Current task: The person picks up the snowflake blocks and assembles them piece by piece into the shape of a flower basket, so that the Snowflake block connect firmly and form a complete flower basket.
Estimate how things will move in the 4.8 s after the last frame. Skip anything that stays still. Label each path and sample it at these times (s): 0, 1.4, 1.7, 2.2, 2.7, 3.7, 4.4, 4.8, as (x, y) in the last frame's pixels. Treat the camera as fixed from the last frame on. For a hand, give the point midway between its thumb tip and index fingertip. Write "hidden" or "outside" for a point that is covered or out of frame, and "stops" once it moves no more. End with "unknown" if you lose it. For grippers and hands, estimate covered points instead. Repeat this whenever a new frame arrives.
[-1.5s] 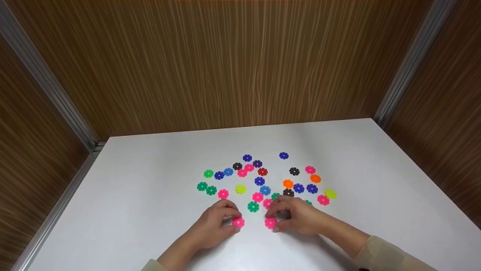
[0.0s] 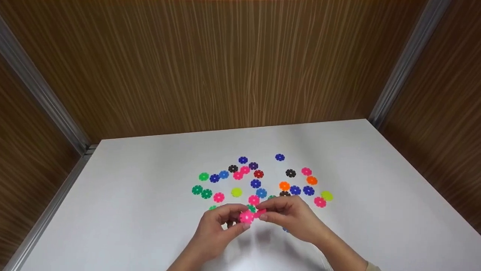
pink snowflake block: (247, 217) (247, 220) (247, 222) (247, 222) (241, 215) (244, 216) (246, 219) (231, 204)
pink snowflake block: (260, 214) (258, 217) (257, 218) (258, 217) (250, 211) (246, 209) (238, 199) (234, 194)
light blue snowflake block: (287, 229) hidden hidden hidden (287, 225) (253, 214) (255, 215) (241, 198)
left hand: (254, 212) (254, 216) (254, 217) (255, 218) (251, 208) (253, 210) (254, 214) (239, 198)
right hand: (261, 210) (263, 217) (261, 218) (262, 214) (290, 220) (261, 211) (260, 212) (256, 203)

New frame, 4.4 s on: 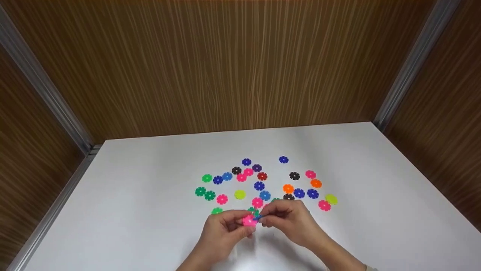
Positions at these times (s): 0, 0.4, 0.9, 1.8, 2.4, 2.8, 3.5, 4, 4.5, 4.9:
pink snowflake block: (250, 221) (235, 206) (234, 206) (244, 213) (246, 215) (238, 208) (238, 208) (247, 212) (260, 225) (254, 230)
pink snowflake block: (242, 202) (238, 196) (237, 196) (243, 203) (244, 205) (235, 198) (235, 198) (241, 205) (261, 221) (248, 227)
light blue snowflake block: (259, 218) (245, 201) (244, 200) (251, 203) (252, 207) (243, 198) (243, 198) (247, 205) (256, 224) (251, 225)
green snowflake block: (253, 212) (253, 212) (256, 215) (256, 210) (256, 211) (248, 205) (248, 204) (250, 209) (252, 225) (241, 231)
pink snowflake block: (268, 209) (268, 209) (268, 209) (268, 209) (268, 209) (268, 209) (270, 212) (258, 209) (270, 197) (273, 196)
left hand: (257, 216) (243, 201) (242, 201) (250, 209) (252, 212) (244, 205) (244, 204) (248, 208) (249, 213) (258, 226)
right hand: (264, 215) (260, 206) (255, 212) (259, 208) (259, 208) (272, 202) (269, 212) (257, 210) (270, 198) (273, 197)

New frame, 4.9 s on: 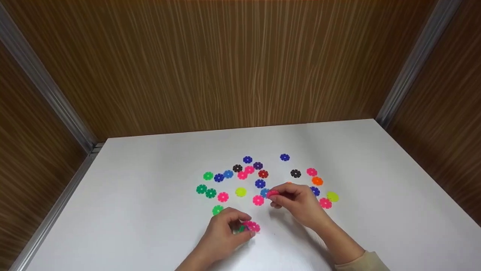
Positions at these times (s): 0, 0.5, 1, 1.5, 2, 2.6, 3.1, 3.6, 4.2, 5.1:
pink snowflake block: (254, 227) (253, 229) (251, 211) (251, 211) (253, 215) (253, 211) (251, 218) (251, 222) (251, 227) (249, 220)
pink snowflake block: (249, 224) (249, 224) (248, 221) (248, 221) (248, 225) (247, 217) (240, 220) (240, 224) (241, 228) (237, 220)
light blue snowflake block: (251, 223) (245, 225) (242, 215) (242, 216) (243, 219) (242, 209) (241, 211) (241, 215) (244, 219) (241, 212)
green snowflake block: (241, 229) (237, 226) (239, 219) (240, 212) (240, 211) (246, 200) (247, 205) (248, 209) (250, 212) (248, 208)
pink snowflake block: (273, 193) (273, 195) (263, 208) (260, 207) (263, 205) (264, 203) (261, 206) (260, 212) (261, 215) (259, 210)
left hand: (259, 223) (255, 224) (251, 211) (253, 210) (253, 211) (253, 208) (253, 212) (254, 218) (255, 221) (251, 213)
right hand: (274, 194) (274, 195) (264, 209) (261, 208) (263, 207) (262, 206) (261, 207) (259, 213) (259, 217) (261, 210)

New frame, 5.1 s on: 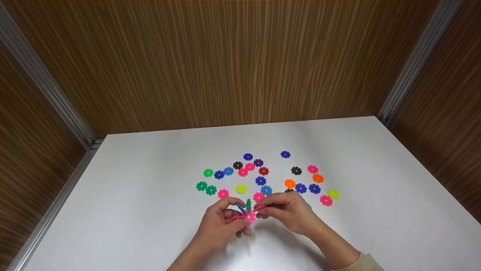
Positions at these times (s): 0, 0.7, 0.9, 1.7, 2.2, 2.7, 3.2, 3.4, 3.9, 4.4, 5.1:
pink snowflake block: (250, 218) (251, 221) (251, 223) (241, 208) (246, 209) (247, 211) (243, 206) (238, 204) (240, 204) (245, 205) (247, 204)
pink snowflake block: (238, 218) (239, 222) (239, 222) (231, 211) (236, 212) (237, 214) (231, 210) (228, 207) (230, 208) (237, 210) (240, 213)
light blue snowflake block: (241, 209) (243, 214) (243, 215) (232, 202) (235, 204) (237, 207) (232, 203) (227, 200) (228, 201) (233, 204) (236, 206)
green snowflake block: (249, 205) (250, 209) (251, 210) (238, 196) (241, 197) (242, 199) (237, 195) (232, 193) (234, 194) (237, 195) (237, 198)
pink snowflake block: (259, 208) (260, 215) (260, 217) (247, 199) (250, 198) (250, 201) (246, 195) stops
green snowflake block: (278, 196) (278, 196) (278, 196) (280, 199) (259, 204) (258, 205) (251, 202) (248, 199) (248, 199) (251, 199) (252, 194)
left hand: (252, 210) (255, 217) (255, 217) (244, 203) (248, 204) (250, 207) (245, 202) (241, 199) (242, 200) stops
right hand: (261, 207) (261, 213) (260, 215) (280, 196) (263, 202) (260, 206) (263, 197) (264, 194) (262, 201) (257, 201) (258, 200)

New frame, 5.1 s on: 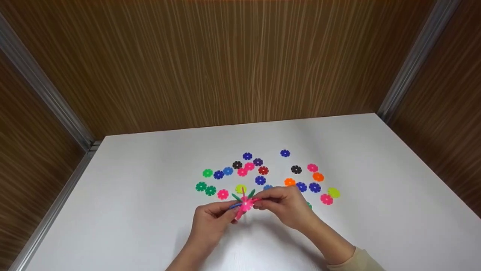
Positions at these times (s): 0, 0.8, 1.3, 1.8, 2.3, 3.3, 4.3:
pink snowflake block: (247, 204) (237, 196) (238, 197) (240, 199) (243, 200) (246, 203) (242, 198)
pink snowflake block: (240, 214) (231, 207) (232, 207) (236, 208) (239, 209) (249, 214) (246, 210)
light blue snowflake block: (235, 206) (226, 199) (227, 199) (230, 201) (233, 203) (241, 213) (236, 209)
green snowflake block: (237, 198) (227, 192) (228, 192) (230, 194) (233, 195) (235, 207) (231, 202)
pink snowflake block: (243, 193) (234, 187) (234, 186) (236, 189) (237, 190) (236, 197) (233, 193)
green snowflake block: (252, 194) (241, 187) (242, 187) (244, 189) (245, 189) (243, 193) (238, 188)
pink snowflake block: (256, 200) (246, 193) (247, 193) (249, 194) (251, 194) (250, 194) (246, 189)
light blue snowflake block: (268, 187) (268, 190) (270, 192) (253, 200) (253, 199) (255, 200) (252, 195)
left hand: (244, 202) (235, 196) (236, 196) (239, 197) (238, 197) (244, 203) (239, 198)
right hand: (257, 200) (273, 183) (270, 192) (256, 199) (254, 199) (257, 199) (302, 185)

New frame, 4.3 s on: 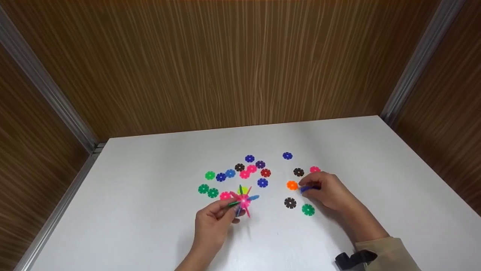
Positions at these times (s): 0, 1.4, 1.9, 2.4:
pink snowflake block: (248, 212) (257, 208) (246, 213) (245, 218)
light blue snowflake block: (238, 212) (250, 213) (238, 215) (236, 218)
dark blue snowflake block: (306, 188) (259, 199) (250, 206) (249, 211)
right hand: (304, 187) (261, 200) (262, 202) (267, 179)

